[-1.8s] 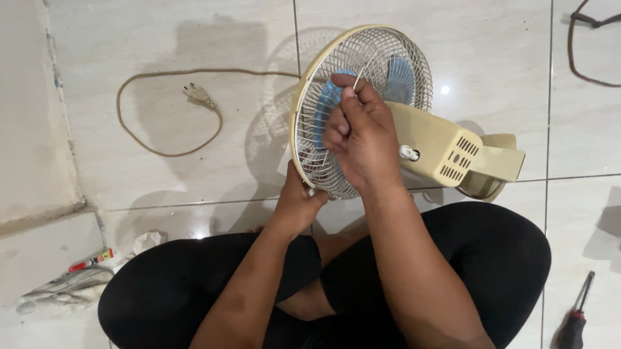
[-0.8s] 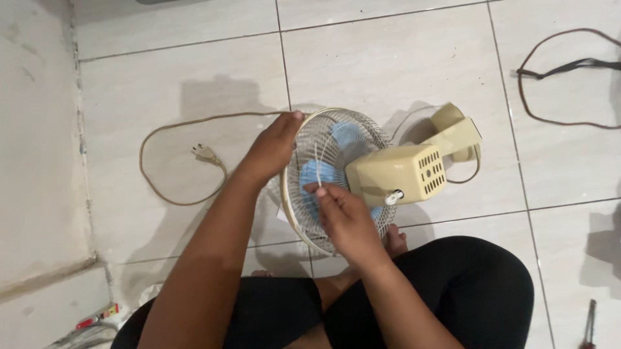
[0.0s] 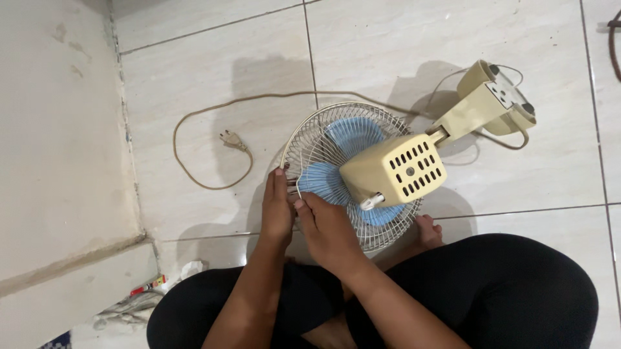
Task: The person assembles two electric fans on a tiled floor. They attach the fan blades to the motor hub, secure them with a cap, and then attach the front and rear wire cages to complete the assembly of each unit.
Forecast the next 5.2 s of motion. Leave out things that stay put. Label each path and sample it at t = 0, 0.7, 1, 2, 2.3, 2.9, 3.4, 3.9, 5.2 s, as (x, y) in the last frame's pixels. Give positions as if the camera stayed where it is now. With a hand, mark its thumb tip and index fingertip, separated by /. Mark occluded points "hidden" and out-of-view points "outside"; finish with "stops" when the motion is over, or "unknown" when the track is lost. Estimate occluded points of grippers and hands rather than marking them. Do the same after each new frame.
cream fan with blue blades and rear cage: (378, 173) (370, 175) (369, 175) (389, 154) (412, 151) (458, 125) (439, 147) (467, 133) (434, 112)
round wire front grille with yellow rim: (344, 176) (327, 174) (328, 180) (266, 159) (238, 131) (221, 132) stops
small round grille center cap: hidden hidden hidden (269, 159) (243, 132) (228, 132) stops
left hand: (279, 171)/(292, 168) (273, 172)/(292, 167) (285, 177)/(293, 172) (237, 157)/(240, 151) (220, 158)/(224, 154) (346, 152)/(310, 121) (340, 120)/(371, 107) (357, 116)/(381, 105) (392, 102)/(387, 85)
right hand: (299, 204)/(293, 202) (305, 201)/(296, 205) (301, 203)/(293, 204) (398, 164)/(373, 154) (428, 159)/(405, 147) (535, 104)/(499, 89) outside/(582, 110) outside/(603, 87) (539, 118)/(531, 100)

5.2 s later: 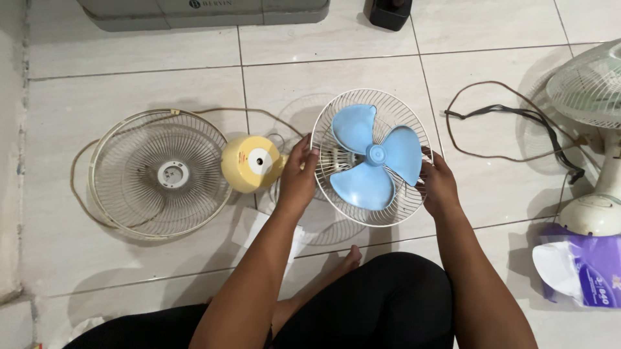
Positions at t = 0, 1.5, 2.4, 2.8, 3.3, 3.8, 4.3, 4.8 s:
cream fan with blue blades and rear cage: (349, 158) (363, 164) stops
round wire front grille with yellow rim: (167, 174) (151, 162) (34, 227) (216, 158) (175, 179) (167, 183) (155, 206) (157, 207)
small round grille center cap: (173, 174) (159, 162) (125, 206) (241, 153) (209, 167) (206, 166) (199, 189) (204, 189)
left hand: (315, 150)/(311, 137) (106, 171)/(65, 168) outside/(78, 176) (133, 204)/(97, 171) (214, 180)/(108, 173) (213, 184)/(105, 171) (213, 202)/(190, 174) (200, 194)/(185, 176)
right hand: (424, 163)/(418, 150) (224, 198)/(232, 183) (304, 234)/(310, 189) (331, 214)/(358, 185) (282, 235)/(284, 204) (276, 236)/(277, 207) (285, 230)/(295, 190) (288, 229)/(295, 189)

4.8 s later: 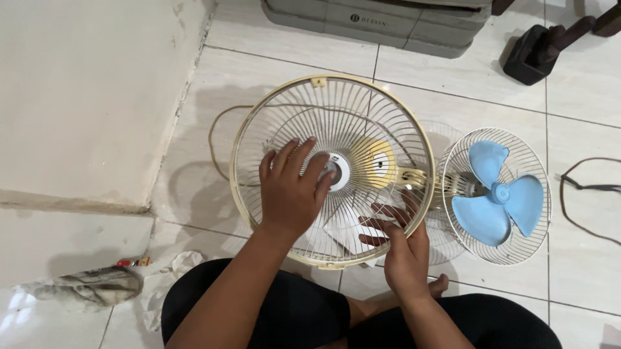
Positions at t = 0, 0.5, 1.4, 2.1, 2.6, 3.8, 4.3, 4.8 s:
round wire front grille with yellow rim: (332, 172) (325, 176) (382, 146) (500, 130) (444, 138) (344, 249) (353, 252) (355, 253)
small round grille center cap: (330, 173) (325, 177) (329, 134) (322, 137) hidden hidden hidden (273, 174)
left hand: (332, 175)/(326, 158) (324, 165)/(321, 161) (269, 152)/(260, 145) (324, 150)/(325, 127) (304, 179)/(292, 154) (305, 165)/(304, 171) (309, 175)/(303, 180) (304, 169)/(306, 185)
right hand: (392, 225)/(401, 194) (386, 224)/(392, 190) (436, 210)/(427, 188) (529, 207)/(511, 193) (498, 201)/(490, 185) (430, 214)/(418, 191) (434, 201)/(417, 198) (432, 196)/(417, 202)

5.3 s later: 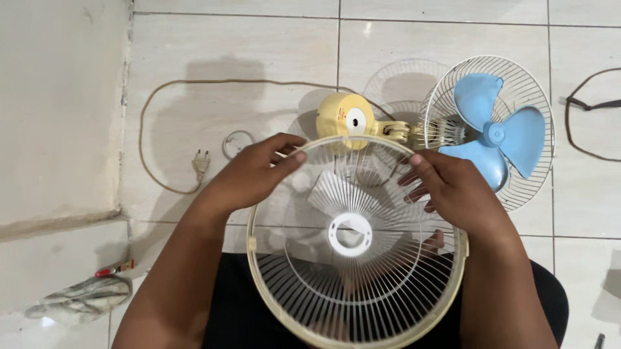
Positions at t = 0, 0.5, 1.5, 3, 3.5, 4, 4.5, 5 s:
round wire front grille with yellow rim: (352, 238) (346, 244) (377, 199) (342, 197) (350, 195) (354, 193) (361, 183) (362, 169)
left hand: (304, 154)/(303, 143) (314, 153)/(314, 163) (289, 137)/(300, 146) (279, 123)/(285, 132) (279, 128)/(286, 133) (271, 125)/(284, 139) (231, 124)/(278, 129) (255, 127)/(275, 132)
right hand: (416, 158)/(404, 168) (390, 178)/(383, 163) (466, 156)/(455, 135) (389, 204)/(407, 168) (307, 230)/(318, 180) (316, 229)/(314, 180) (322, 221)/(315, 173) (316, 203)/(309, 162)

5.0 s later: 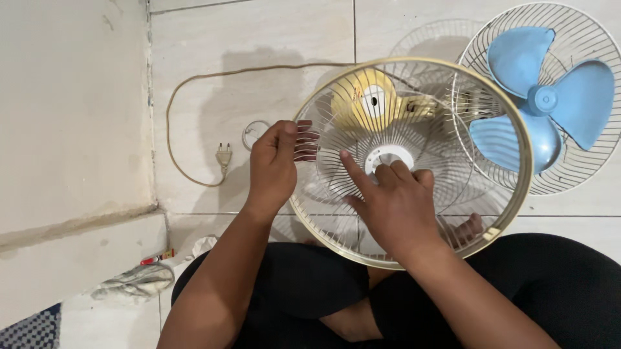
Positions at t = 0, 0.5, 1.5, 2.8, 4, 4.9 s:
round wire front grille with yellow rim: (400, 164) (415, 150) (440, 157) (480, 139) (443, 180) (509, 203)
left hand: (290, 124)/(310, 128) (289, 160)/(289, 126) (317, 209)/(325, 179) (360, 218)/(355, 182) (323, 171)/(338, 159) (376, 215)/(379, 197)
right hand: (351, 200)/(344, 157) (352, 182)/(358, 139) (363, 185)/(378, 140) (424, 138)/(499, 89) (387, 173)/(437, 118) (448, 172)/(467, 166)

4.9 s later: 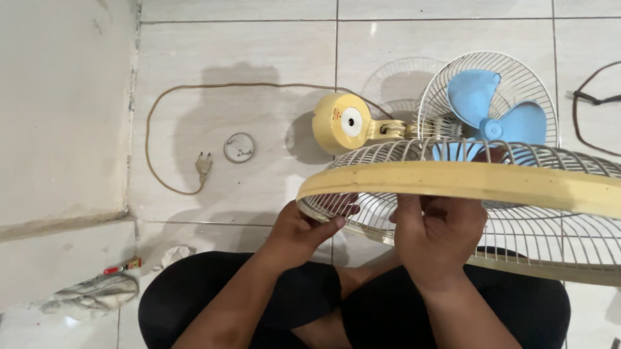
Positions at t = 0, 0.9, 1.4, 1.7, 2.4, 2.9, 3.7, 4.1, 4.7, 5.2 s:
round wire front grille with yellow rim: (461, 204) (430, 177) (406, 188) (402, 188) (370, 205) (359, 220) (341, 214) (333, 222) (365, 179) (364, 164)
left hand: (341, 221)/(344, 203) (326, 227)/(316, 184) (272, 179)/(303, 168) (270, 176)/(302, 169) (244, 160)/(269, 174) (238, 166)/(264, 158) (236, 166)/(262, 168) (254, 176)/(261, 167) (257, 183)/(268, 172) (241, 169)/(257, 166)
right hand: (402, 176)/(419, 171) (364, 169)/(400, 116) (346, 197)/(350, 140) (344, 198)/(348, 139) (326, 232)/(308, 176) (345, 245)/(299, 231) (330, 248)/(291, 231) (328, 253)/(303, 243) (311, 215)/(313, 169) (306, 207)/(307, 164)

